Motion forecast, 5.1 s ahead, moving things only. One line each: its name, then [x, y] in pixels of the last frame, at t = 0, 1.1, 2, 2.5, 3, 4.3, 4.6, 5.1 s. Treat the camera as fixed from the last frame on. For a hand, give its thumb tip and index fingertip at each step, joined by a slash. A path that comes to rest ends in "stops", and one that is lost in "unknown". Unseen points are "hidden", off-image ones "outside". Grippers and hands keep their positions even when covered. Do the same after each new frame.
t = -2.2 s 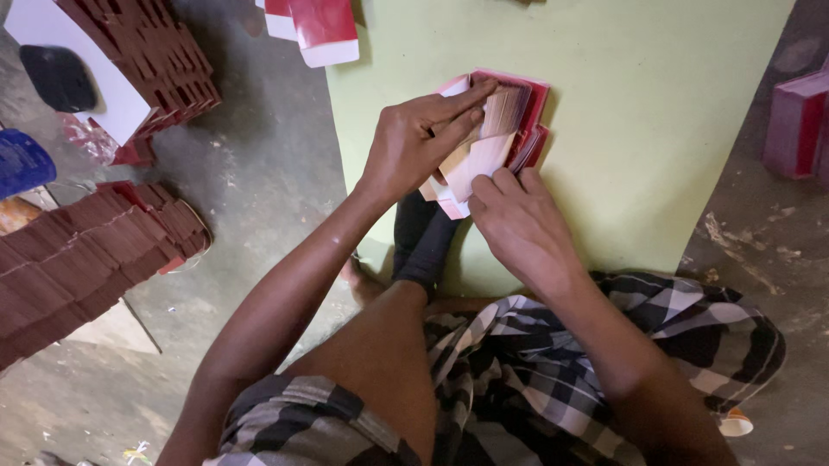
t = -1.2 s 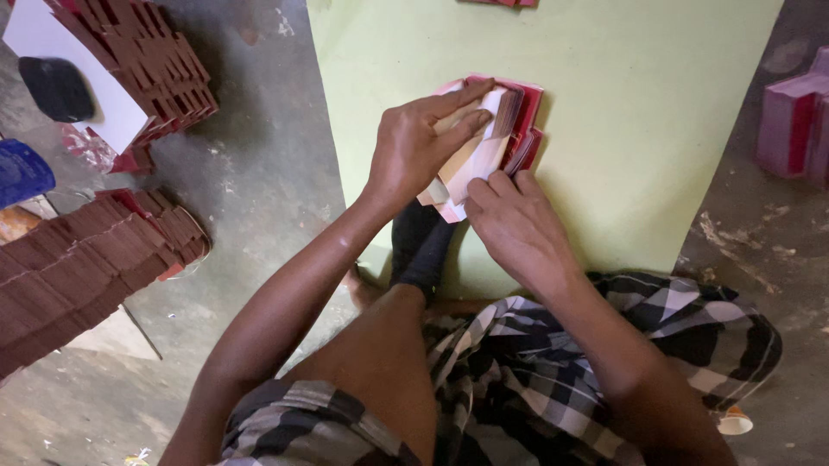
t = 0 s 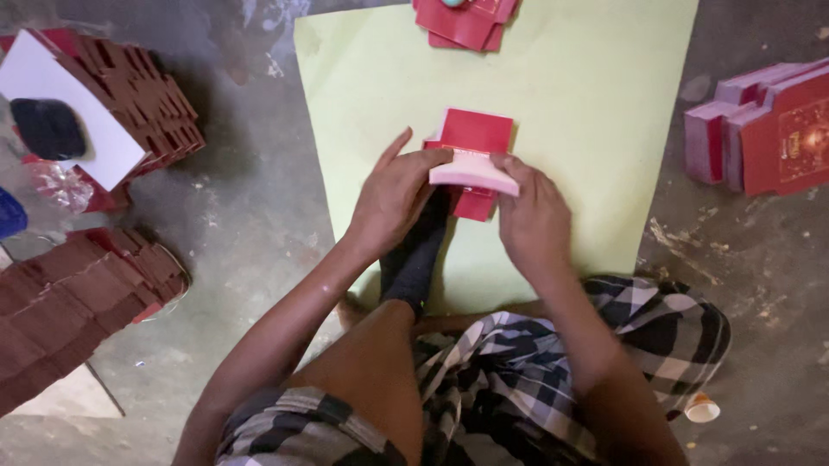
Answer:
bundle of red printed box blanks: [473, 172] [426, 223] [541, 69] [464, 10] [451, 42] stops
stack of red printed box blanks: [474, 142] [474, 142] [474, 142] [474, 142] [474, 142] [474, 142] [445, 192] [453, 188]
small mint-green case: [453, 3] hidden [444, 1] [438, 0] outside hidden hidden hidden
left hand: [443, 179]/[447, 150] [376, 208]/[373, 164] [465, 13]/outside unknown
right hand: [493, 184]/[506, 155] [460, 257]/[462, 213] [585, 89]/[578, 85] outside [523, 103]/[539, 68] [479, 236]/[489, 215] [461, 247]/[462, 239] [486, 218]/[473, 245]

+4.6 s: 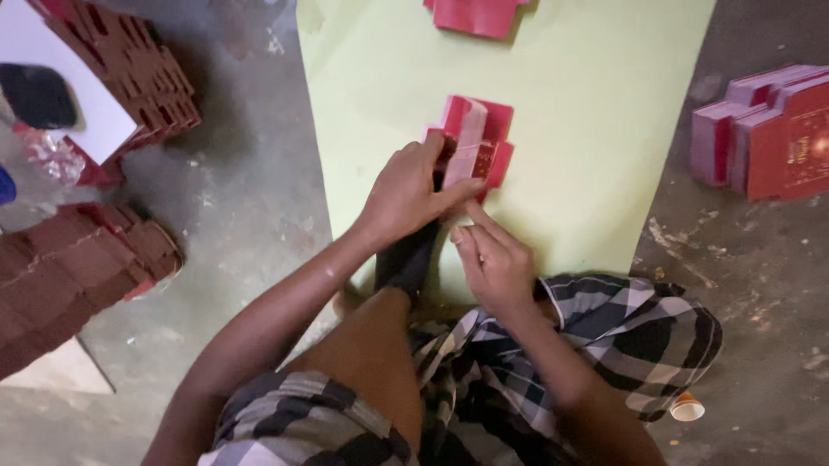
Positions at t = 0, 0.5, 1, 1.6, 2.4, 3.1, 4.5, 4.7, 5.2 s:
left hand: [473, 178]/[451, 152] [452, 178]/[455, 176] [456, 197]/[471, 172] [445, 195]/[462, 171] [431, 168]/[417, 119] [431, 156]/[420, 109] [443, 144]/[446, 112] stops
right hand: [468, 226]/[467, 220] [491, 200]/[476, 229] [469, 204]/[470, 227] [462, 208]/[466, 230] [468, 216]/[457, 208] stops

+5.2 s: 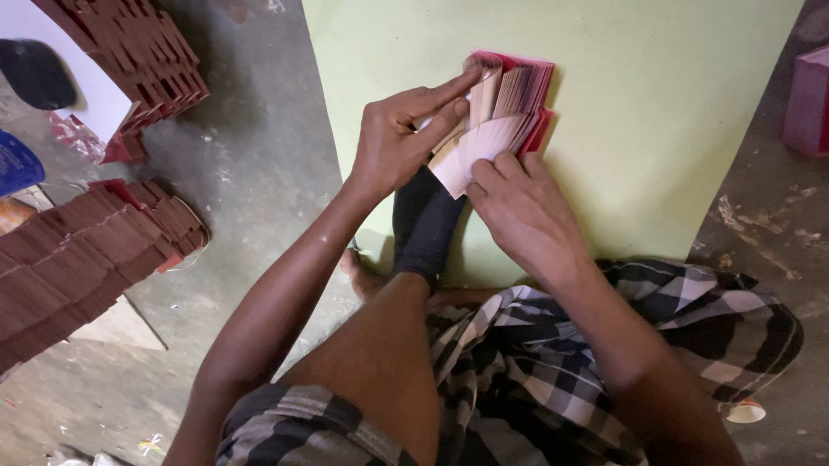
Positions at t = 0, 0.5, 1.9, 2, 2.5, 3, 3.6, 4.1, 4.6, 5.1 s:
left hand: [463, 108]/[467, 72] [476, 108]/[476, 63] [483, 134]/[490, 70] [472, 119]/[455, 47] [450, 124]/[443, 69] [453, 131]/[426, 54] [454, 117]/[456, 70] [465, 115]/[468, 70] [469, 105]/[476, 63] [472, 103]/[472, 67]

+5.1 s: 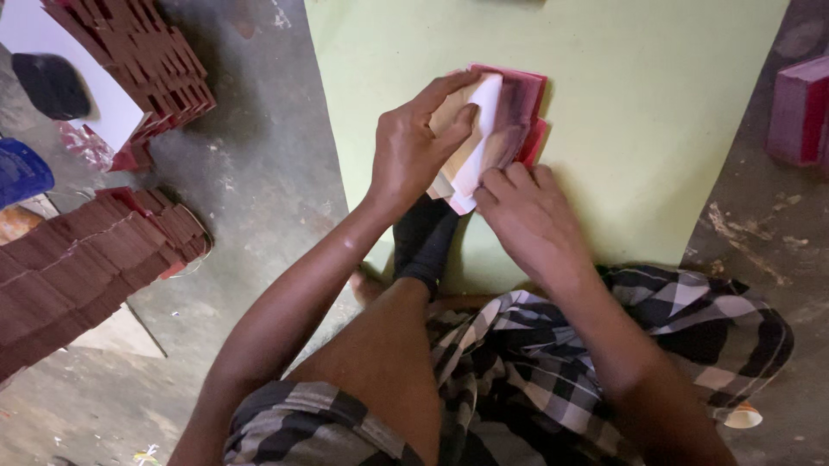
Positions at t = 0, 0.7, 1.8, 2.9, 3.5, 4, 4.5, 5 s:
bundle of red printed box blanks: hidden [446, 123] [471, 140] stops
stack of red printed box blanks: [501, 133] [506, 131] [522, 131] stops
left hand: [474, 113]/[474, 79] [483, 195]/[501, 161] [457, 149]/[441, 81] [466, 128]/[468, 86] [472, 120]/[479, 81] [475, 112]/[479, 75] [481, 113]/[488, 76] [493, 115]/[491, 71]
right hand: [487, 219]/[487, 200] [510, 201]/[516, 207] [495, 209]/[487, 201] [491, 208]/[485, 199] [490, 207]/[485, 199] [491, 208]/[484, 201] stops

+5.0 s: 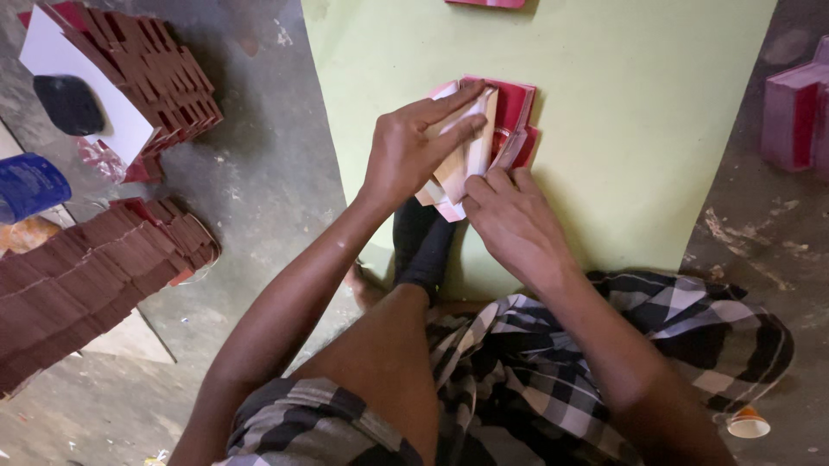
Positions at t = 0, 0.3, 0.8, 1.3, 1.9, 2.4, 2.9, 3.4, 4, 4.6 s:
bundle of red printed box blanks: [460, 149] [460, 151] [461, 149] [459, 147] [467, 149] [464, 149] [492, 135] [498, 143] [449, 204] [451, 203]
stack of red printed box blanks: [512, 137] [509, 138] [508, 141] [505, 140] [514, 138] [494, 140] stops
left hand: [480, 121]/[478, 80] [479, 124]/[474, 80] [471, 121]/[464, 78] [492, 96]/[484, 42] [480, 129]/[467, 113] [478, 114]/[457, 106] [491, 183]/[495, 140] [477, 152]/[478, 116] [411, 203]/[409, 174] [393, 186]/[409, 155]
right hand: [479, 216]/[477, 210] [479, 214]/[474, 206] [492, 202]/[495, 220] [487, 203]/[493, 218] [492, 214]/[483, 206] [490, 228]/[496, 215] [543, 127]/[520, 119] [528, 159]/[546, 118] [483, 246]/[485, 202] [484, 244]/[488, 194]

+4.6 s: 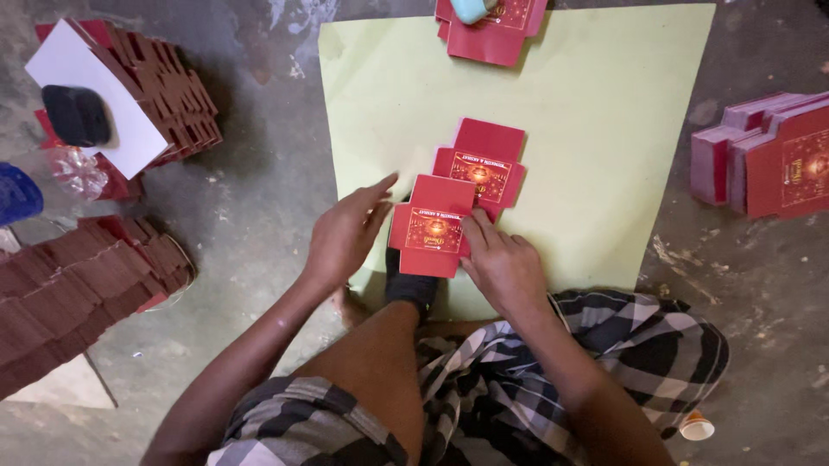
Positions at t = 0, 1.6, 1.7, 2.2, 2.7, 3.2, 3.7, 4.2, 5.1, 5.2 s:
bundle of red printed box blanks: [435, 228] outside outside [470, 36] stops
small mint-green case: [470, 8] hidden outside [446, 21] stops
right hand: [463, 267]/[467, 220] outside outside [497, 233]/[506, 183] [496, 220]/[502, 178] [477, 234]/[496, 198] [491, 217]/[475, 214] [471, 223]/[475, 241] [461, 229]/[469, 247] [459, 226]/[464, 242]

